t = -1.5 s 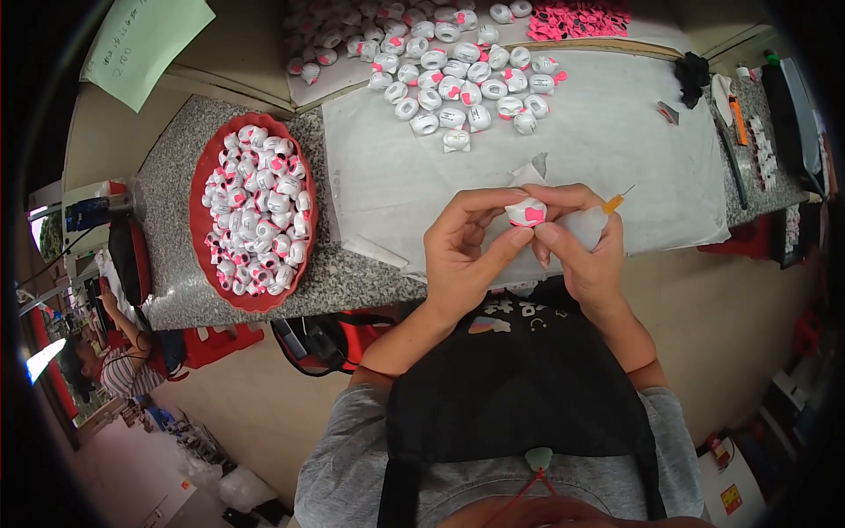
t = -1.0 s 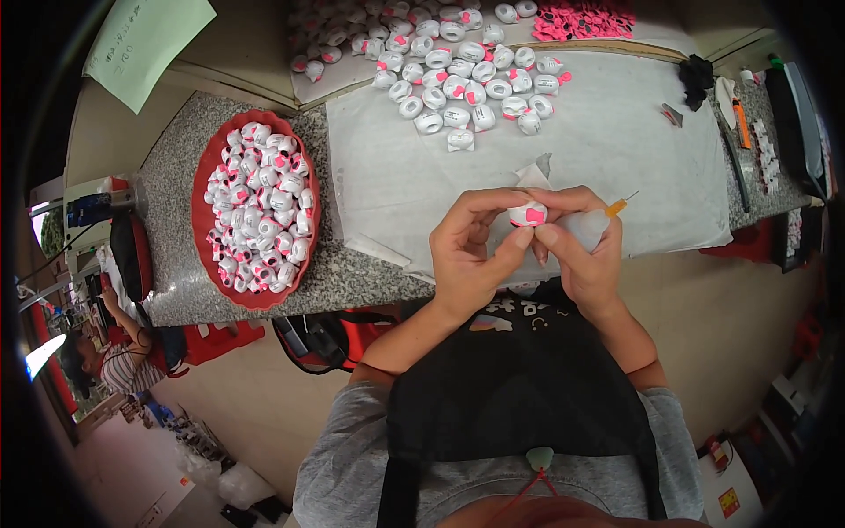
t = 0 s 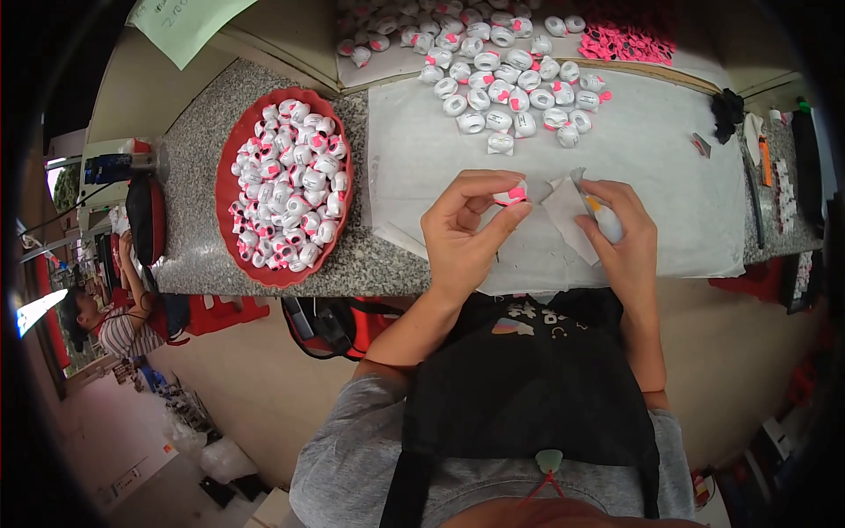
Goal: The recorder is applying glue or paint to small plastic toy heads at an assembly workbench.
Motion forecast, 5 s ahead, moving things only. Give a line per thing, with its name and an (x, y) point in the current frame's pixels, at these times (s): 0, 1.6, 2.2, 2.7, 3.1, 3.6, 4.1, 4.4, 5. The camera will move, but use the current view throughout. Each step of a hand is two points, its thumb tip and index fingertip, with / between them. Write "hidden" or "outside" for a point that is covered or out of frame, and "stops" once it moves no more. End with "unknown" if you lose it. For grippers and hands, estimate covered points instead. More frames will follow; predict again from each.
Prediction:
translucent glue bottle with orange nozzle: (607, 223) (669, 227) (702, 268) (645, 327) (641, 326) (650, 325) (647, 323) (644, 323) (688, 246)
white toy cat head with pink bow: (568, 136) (583, 123) (569, 207) (569, 220) (570, 223) (572, 222) (575, 226) (577, 230) (531, 188)
left hand: (520, 208)/(506, 181) (555, 149)/(590, 136) (564, 225)/(555, 169) (562, 243)/(559, 185) (565, 246)/(562, 188) (565, 244)/(566, 190) (571, 251)/(573, 197) (571, 252)/(581, 208) (535, 214)/(526, 163)
right hand: (589, 217)/(593, 194) (656, 238)/(670, 201) (696, 279)/(716, 247) (611, 364)/(671, 326) (606, 354)/(667, 326) (618, 352)/(675, 324) (615, 348)/(673, 323) (612, 348)/(670, 320) (665, 250)/(706, 236)

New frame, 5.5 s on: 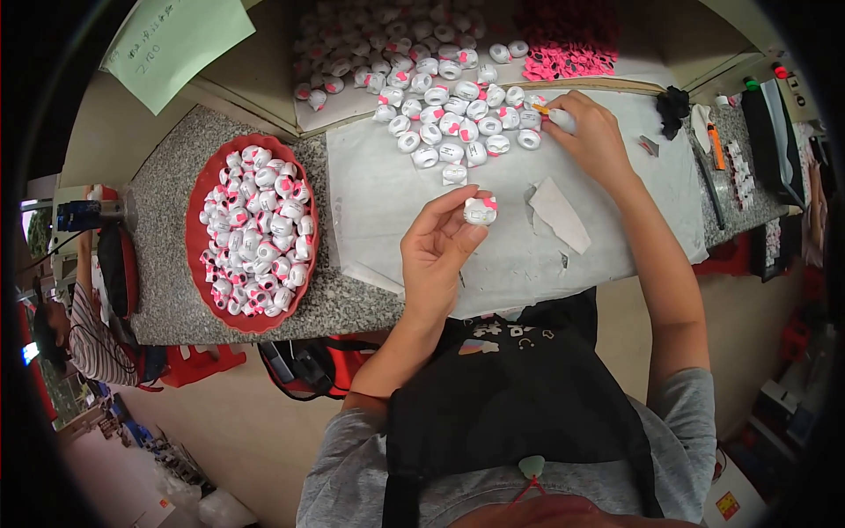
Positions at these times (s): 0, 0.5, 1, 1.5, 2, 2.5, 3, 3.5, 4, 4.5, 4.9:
translucent glue bottle with orange nozzle: (560, 119) (589, 223) (614, 242) (590, 242) (583, 250) (578, 257) (576, 256) (574, 245) stops
white toy cat head with pink bow: (481, 210) (522, 226) (524, 227) (527, 235) (525, 241) (530, 256) (526, 254) (524, 239) stops
tiny pink toy sunglasses: (549, 163) (542, 218) (569, 230) (540, 246) (532, 251) (536, 267) (532, 263) (527, 248) (526, 249) (520, 242) (523, 249)
left hand: (480, 229)/(468, 186) (520, 247)/(515, 200) (525, 247)/(519, 207) (521, 251)/(525, 220) (519, 259)/(523, 228) (523, 273)/(525, 244) (517, 267)/(522, 242) (515, 256)/(520, 224) (514, 256)/(515, 226) (512, 251)/(517, 219) (518, 257)/(518, 227)
right hand: (555, 122)/(556, 107) (552, 219)/(547, 217) (569, 236)/(574, 231) (549, 246)/(554, 240) (542, 259)/(543, 220) (535, 271)/(533, 236) (530, 271)/(532, 240) (532, 255)/(527, 224) stops

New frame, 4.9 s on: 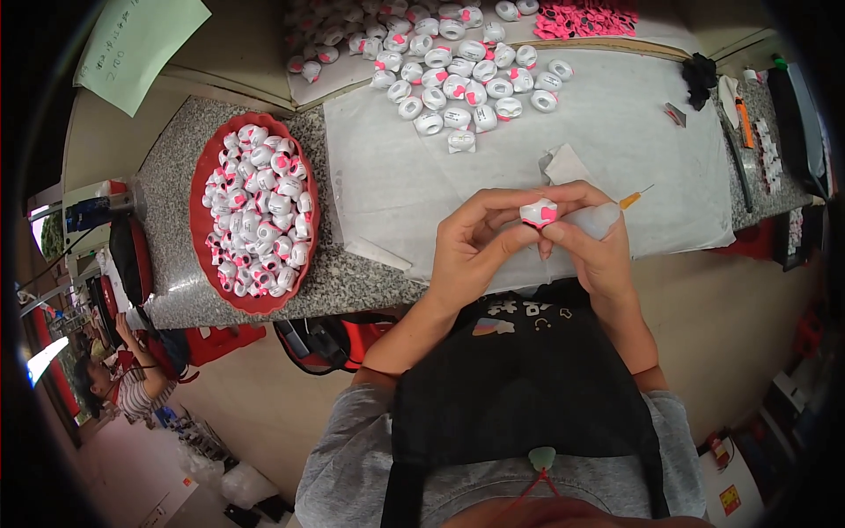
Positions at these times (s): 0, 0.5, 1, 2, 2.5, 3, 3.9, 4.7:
translucent glue bottle with orange nozzle: (594, 220) (597, 225) (605, 226) (674, 213) (639, 282) (629, 287) (629, 286) (632, 267)
white toy cat head with pink bow: (539, 213) (540, 223) (450, 198) hidden hidden hidden hidden hidden
white toy cat head with pink bow: (508, 108) (508, 108) (508, 108) (527, 164) (530, 193) stops
tiny pink toy sunglasses: (537, 226) (537, 235) (449, 211) hidden hidden hidden hidden hidden
left hand: (533, 233)/(534, 199) (539, 247)/(538, 210) (442, 212)/(416, 182) (532, 191)/(528, 147) (529, 215)/(516, 167) unknown
right hand: (546, 226)/(541, 195) (551, 234)/(541, 204) (562, 221)/(564, 163) (671, 229)/(688, 199) (594, 309)/(666, 272) (581, 314)/(656, 281) (588, 306)/(656, 279) (603, 278)/(662, 256)

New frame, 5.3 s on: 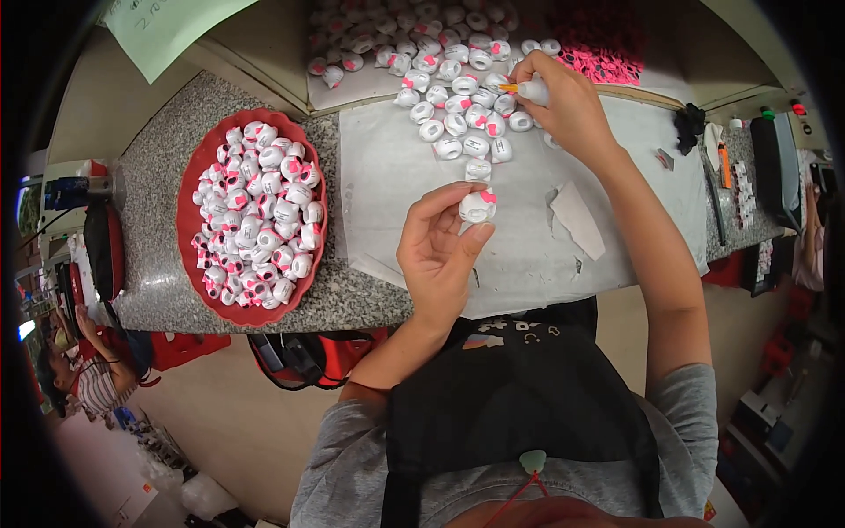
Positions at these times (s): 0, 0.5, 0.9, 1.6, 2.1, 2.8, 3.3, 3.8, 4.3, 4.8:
translucent glue bottle with orange nozzle: (533, 91) (570, 91) (602, 229) (626, 255) (612, 254) (609, 266) (604, 258) (611, 269) (601, 246) (612, 253)
white toy cat head with pink bow: (478, 207) (464, 201) (541, 224) (559, 237) (557, 241) (564, 258) (556, 243) (565, 263) hidden hidden
tiny pink toy sunglasses: hidden hidden (561, 215) (569, 256) (556, 253) (564, 269) (554, 253) hidden hidden hidden
left hand: (491, 230)/(462, 189) (482, 225)/(455, 183) (543, 249)/(537, 203) (547, 252)/(553, 226) (553, 262)/(556, 228) (553, 268)/(560, 246) (545, 256)/(551, 226) (547, 281)/(554, 251) (471, 151)/(489, 123) (541, 97)/(546, 88)
right hand: (527, 97)/(533, 80) (547, 95)/(540, 75) (565, 220)/(562, 209) (586, 258)/(594, 251) (573, 254)/(583, 242) (565, 273)/(567, 241) (560, 256)/(556, 220) (564, 278)/(563, 240) (593, 258)/(606, 219) (605, 266)/(612, 236)

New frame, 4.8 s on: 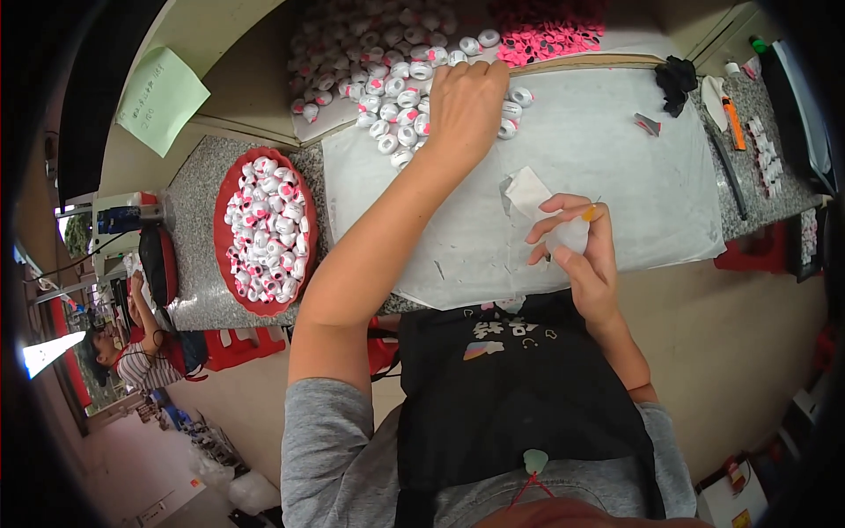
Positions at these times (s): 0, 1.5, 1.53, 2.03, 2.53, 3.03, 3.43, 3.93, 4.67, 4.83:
translucent glue bottle with orange nozzle: (569, 236) (549, 294) (549, 294) (556, 292) (548, 288) (546, 292) (576, 265) (521, 66) (565, 223) (555, 223)
tiny pink toy sunglasses: hidden hidden hidden hidden hidden hidden hidden (505, 65) (501, 233) (494, 231)
right hand: (562, 251)/(567, 217) (513, 314)/(567, 288) (512, 313)/(566, 287) (521, 307)/(573, 282) (518, 302)/(569, 282) (516, 307)/(560, 287) (549, 272)/(596, 249) (520, 73)/(522, 55) (518, 232)/(527, 224) (512, 234)/(521, 226)

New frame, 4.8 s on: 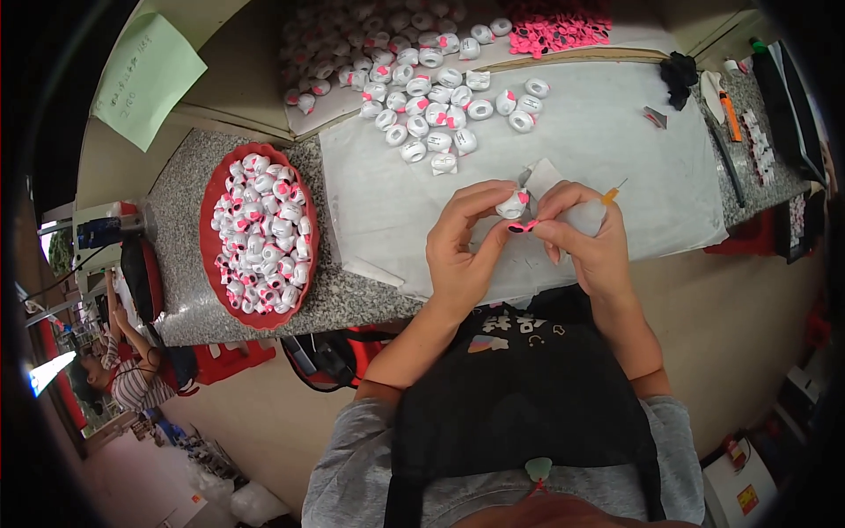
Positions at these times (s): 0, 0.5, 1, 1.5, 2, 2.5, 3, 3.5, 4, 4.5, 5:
translucent glue bottle with orange nozzle: (585, 216) (578, 218) (577, 225) (581, 230) (604, 207) (546, 199) (620, 205) (582, 225) (580, 226) (575, 227) (587, 209)
white toy cat head with pink bow: (511, 203) (516, 211) (529, 227) (532, 228) (480, 188) (488, 194) (513, 207) (528, 214) (529, 216) (521, 215) (495, 196)
tiny pink toy sunglasses: (522, 226) (517, 222) (528, 239) (530, 239) (487, 199) (503, 209) (519, 219) (528, 227) (529, 228) (522, 227) (500, 205)
folded white tissue: (543, 178) (543, 178) (543, 178) (543, 178) (550, 192) (501, 202) (557, 183) (557, 183) (557, 183) (557, 183) (561, 220)
left hand: (514, 226)/(506, 191) (518, 232)/(510, 196) (518, 241)/(518, 210) (520, 243)/(523, 211) (487, 209)/(479, 181) (485, 212)/(477, 184) (503, 220)/(505, 190) (519, 234)/(517, 200) (521, 236)/(515, 205) (514, 234)/(509, 204) (486, 212)/(481, 178)
right hand: (542, 229)/(549, 220) (535, 222)/(547, 213) (531, 244)/(531, 209) (535, 248)/(535, 211) (559, 206)/(558, 168) (510, 205)/(515, 182) (584, 201)/(586, 164) (541, 230)/(531, 197) (540, 229)/(529, 199) (532, 230)/(524, 199) (577, 205)/(575, 185)

